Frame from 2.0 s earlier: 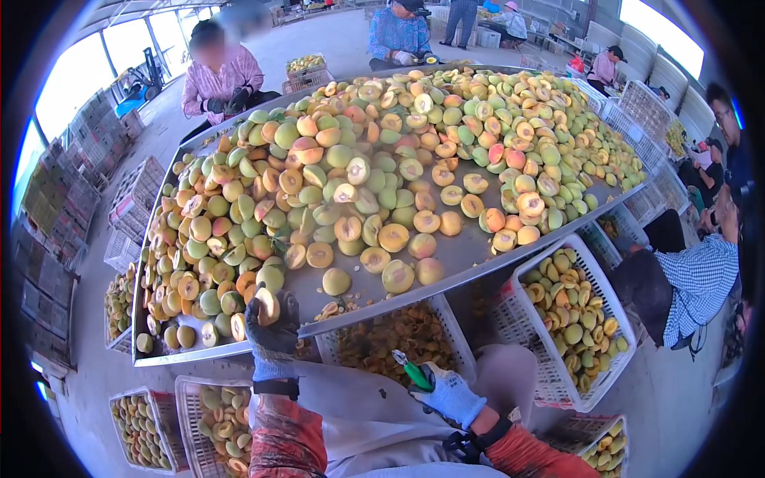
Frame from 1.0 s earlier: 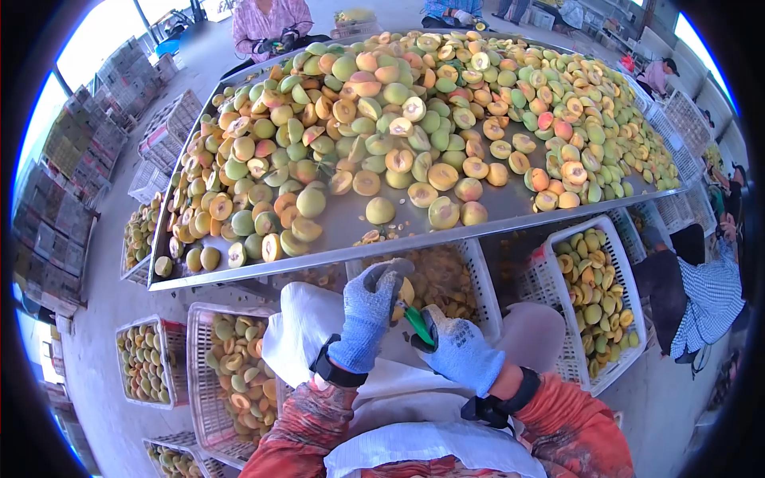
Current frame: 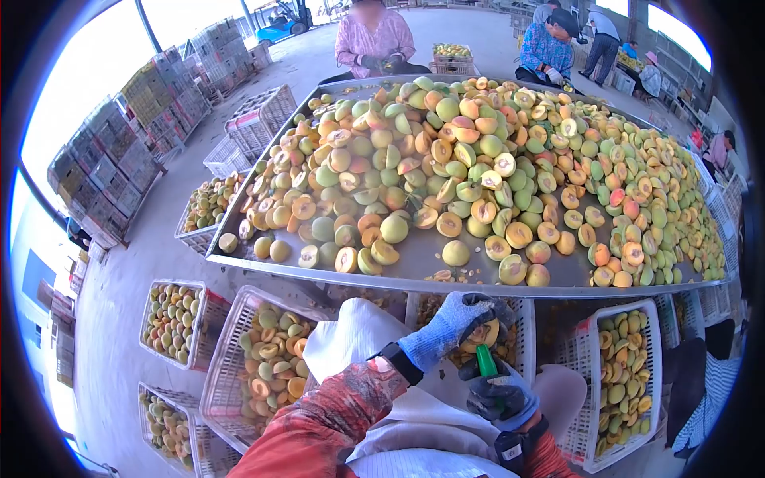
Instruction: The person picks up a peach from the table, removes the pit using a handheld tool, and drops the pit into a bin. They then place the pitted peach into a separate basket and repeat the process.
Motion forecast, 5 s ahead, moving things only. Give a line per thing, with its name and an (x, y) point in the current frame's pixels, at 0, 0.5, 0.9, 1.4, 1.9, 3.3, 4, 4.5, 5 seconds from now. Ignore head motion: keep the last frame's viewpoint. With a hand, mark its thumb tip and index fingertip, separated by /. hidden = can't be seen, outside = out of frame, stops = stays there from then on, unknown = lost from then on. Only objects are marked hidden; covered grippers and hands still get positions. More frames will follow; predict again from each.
green-handled pitting tool: (486, 362) (509, 351) (534, 340) (514, 335) (486, 338) (462, 367) (470, 337) (479, 345) (472, 348)
yellow peach half: (480, 332) (518, 318) (343, 305) hidden hidden hidden hidden hidden hidden
green-skinned peach half: (394, 228) (394, 228) (394, 228) (397, 222) (418, 273) (447, 325) (449, 321) (463, 327) (457, 326)
left hand: (493, 313)/(501, 311) (526, 288)/(529, 291) (345, 298)/(346, 281) (407, 245)/(406, 210) (404, 247)/(436, 251) (453, 332)/(450, 306) (444, 306)/(458, 291) (462, 318)/(472, 295) (467, 317)/(473, 303)
right hand: (487, 383)/(468, 372) (500, 373)/(494, 353) (527, 353)/(521, 341) (505, 350)/(504, 339) (477, 354)/(488, 337) (454, 375)/(463, 352) (475, 356)/(483, 326) (488, 361)/(496, 332) (464, 368)/(479, 347)

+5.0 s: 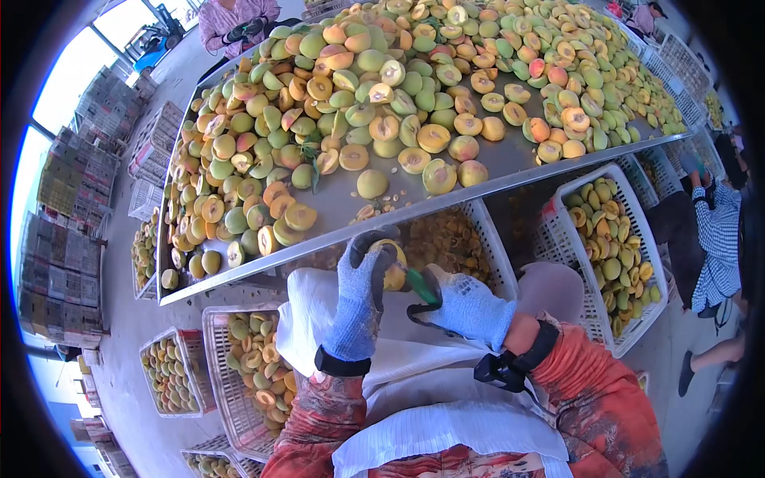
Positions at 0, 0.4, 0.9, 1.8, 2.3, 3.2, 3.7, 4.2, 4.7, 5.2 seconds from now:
green-handled pitting tool: (417, 283) (425, 279) (420, 273) (428, 260) (418, 273) (416, 275) (461, 259) (426, 260) (399, 284) (391, 286)
green-skinned peach half: (388, 265) (396, 247) (396, 232) (408, 227) (405, 233) (409, 239) (368, 222) (405, 275) (369, 266) (305, 290)
left hand: (390, 254)/(393, 234) (400, 231)/(391, 214) (405, 219)/(394, 201) (405, 213)/(402, 204) (403, 196)/(404, 200) (403, 211)/(411, 211) (338, 200)/(368, 191) (417, 294)/(405, 244) (353, 252)/(364, 238) (296, 276)/(296, 260)
right hand: (416, 310)/(425, 279) (416, 303)/(429, 272) (401, 297)/(410, 266) (414, 290)/(414, 257) (402, 295)/(399, 263) (408, 303)/(414, 279) (465, 273)/(471, 257) (418, 276)/(418, 246) (406, 295)/(405, 268) (385, 305)/(387, 278)

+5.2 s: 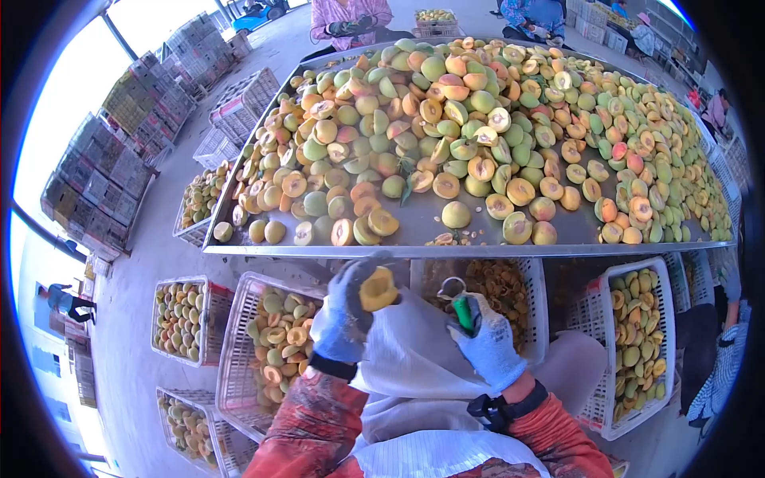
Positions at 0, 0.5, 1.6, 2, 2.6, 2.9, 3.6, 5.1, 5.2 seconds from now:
green-handled pitting tool: (461, 310) (508, 306) hidden hidden hidden (459, 326) (491, 339) (490, 331) (488, 331)
yellow peach half: (382, 222) (384, 223) (358, 232) (341, 265) (315, 316) (307, 333) (292, 307) (385, 231) (394, 235)
left hand: (376, 274)/(377, 260) (372, 218)/(352, 200) (345, 238)/(329, 221) unknown
right hand: (451, 325)/(461, 302) (502, 314)/(509, 297) (486, 344)/(495, 321) unknown

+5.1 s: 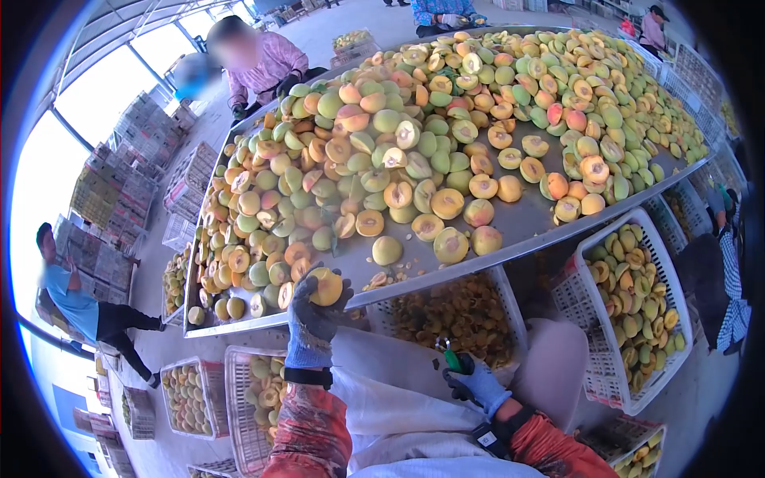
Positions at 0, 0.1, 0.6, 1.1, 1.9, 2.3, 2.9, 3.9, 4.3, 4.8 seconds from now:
green-handled pitting tool: (451, 358) (448, 359) (451, 359) (458, 202) (447, 221) (477, 242) (403, 362) (384, 357) (374, 377) (393, 353)
yellow peach half: (324, 286) (334, 287) (328, 260) stops
pale yellow-green peach half: (451, 245) (451, 245) (457, 243) (338, 275) (320, 302) (321, 312) (369, 357) (361, 346) (355, 356) (373, 342)
orange-fleshed peach half: (447, 203) (447, 203) (447, 203) (445, 201) (438, 246) (387, 268) stops
left hand: (312, 277)/(317, 262) (324, 267)/(314, 248) (463, 251)/(446, 224) (317, 258)/(340, 251) (308, 299)/(323, 285) (303, 304)/(326, 288) (358, 363)/(367, 327) (368, 355)/(349, 320) (341, 337)/(351, 322) (361, 329)/(365, 313)
right hand: (445, 374)/(448, 365) (444, 375)/(446, 366) (445, 377)/(450, 367) (459, 217)/(463, 195) (436, 236)/(447, 219) (467, 250)/(474, 236) (404, 382)/(413, 348) (394, 376)/(399, 343) (371, 402)/(379, 372) (399, 377)/(403, 346)

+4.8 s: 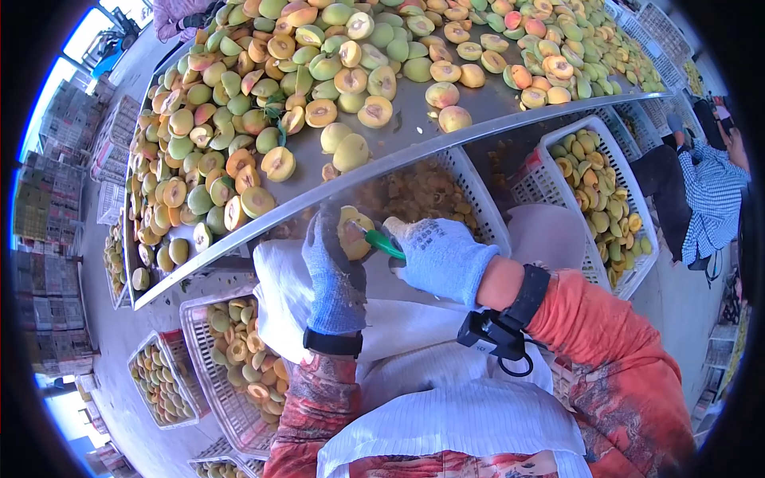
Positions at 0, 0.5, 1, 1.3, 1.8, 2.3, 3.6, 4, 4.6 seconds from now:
green-handled pitting tool: (381, 241) (380, 241) (382, 242) (389, 237) (408, 209) (422, 207) (467, 198) (442, 216) (450, 201)
pale yellow-green peach half: (354, 233) (361, 215) (366, 208) (370, 208) (385, 176) (401, 177) (382, 218) (414, 247) (408, 213)
left hand: (338, 217)/(338, 200) (343, 194)/(350, 180) (348, 180)/(356, 169) (363, 180)/(366, 171) (364, 145)/(374, 138) (386, 138)/(397, 138) (392, 210)/(379, 188) (405, 212)/(414, 208) (424, 214)/(388, 181)
right hand: (395, 269)/(391, 231) (400, 261)/(396, 235) (401, 281)/(400, 247) (407, 278)/(403, 250) (415, 244)/(416, 225) (425, 242)/(425, 219) (467, 216)/(474, 194) (463, 230)/(451, 192) (472, 222)/(451, 179)

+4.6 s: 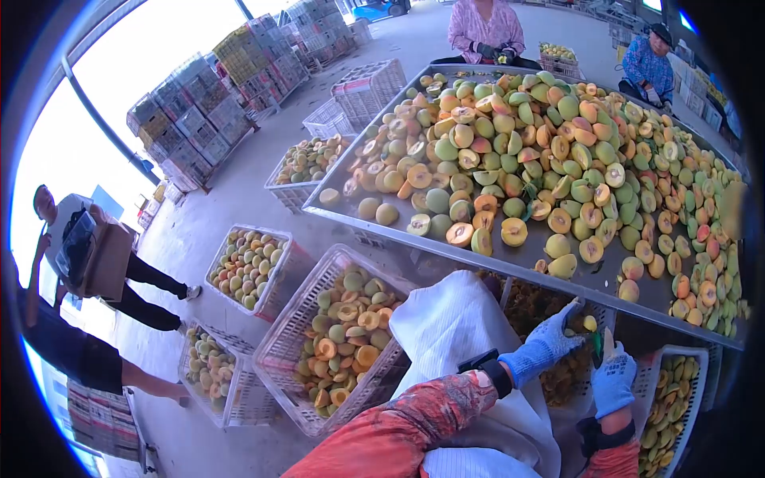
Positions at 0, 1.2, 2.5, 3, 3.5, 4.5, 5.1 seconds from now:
green-handled pitting tool: (596, 343) (597, 344) (581, 342) (564, 359) (591, 358) (610, 344) (579, 350)
pale yellow-green peach half: (574, 331) (563, 315) (580, 314) (573, 327) (473, 279) hidden hidden
orange-fleshed peach half: (562, 266) (562, 266) (562, 266) (562, 266) (562, 266) (587, 280) (536, 331)
left hand: (582, 339)/(577, 303) (569, 302)/(572, 299) (577, 294)/(585, 289) (572, 304)/(581, 301) (469, 255)/(474, 251) (593, 294)/(596, 266) (541, 322)/(549, 318)
right hand: (597, 366)/(608, 329) (587, 359)/(600, 340) (572, 356)/(584, 342) (547, 374)/(567, 354) (577, 369)/(585, 346) (608, 345)/(599, 342) (567, 364)/(584, 346)

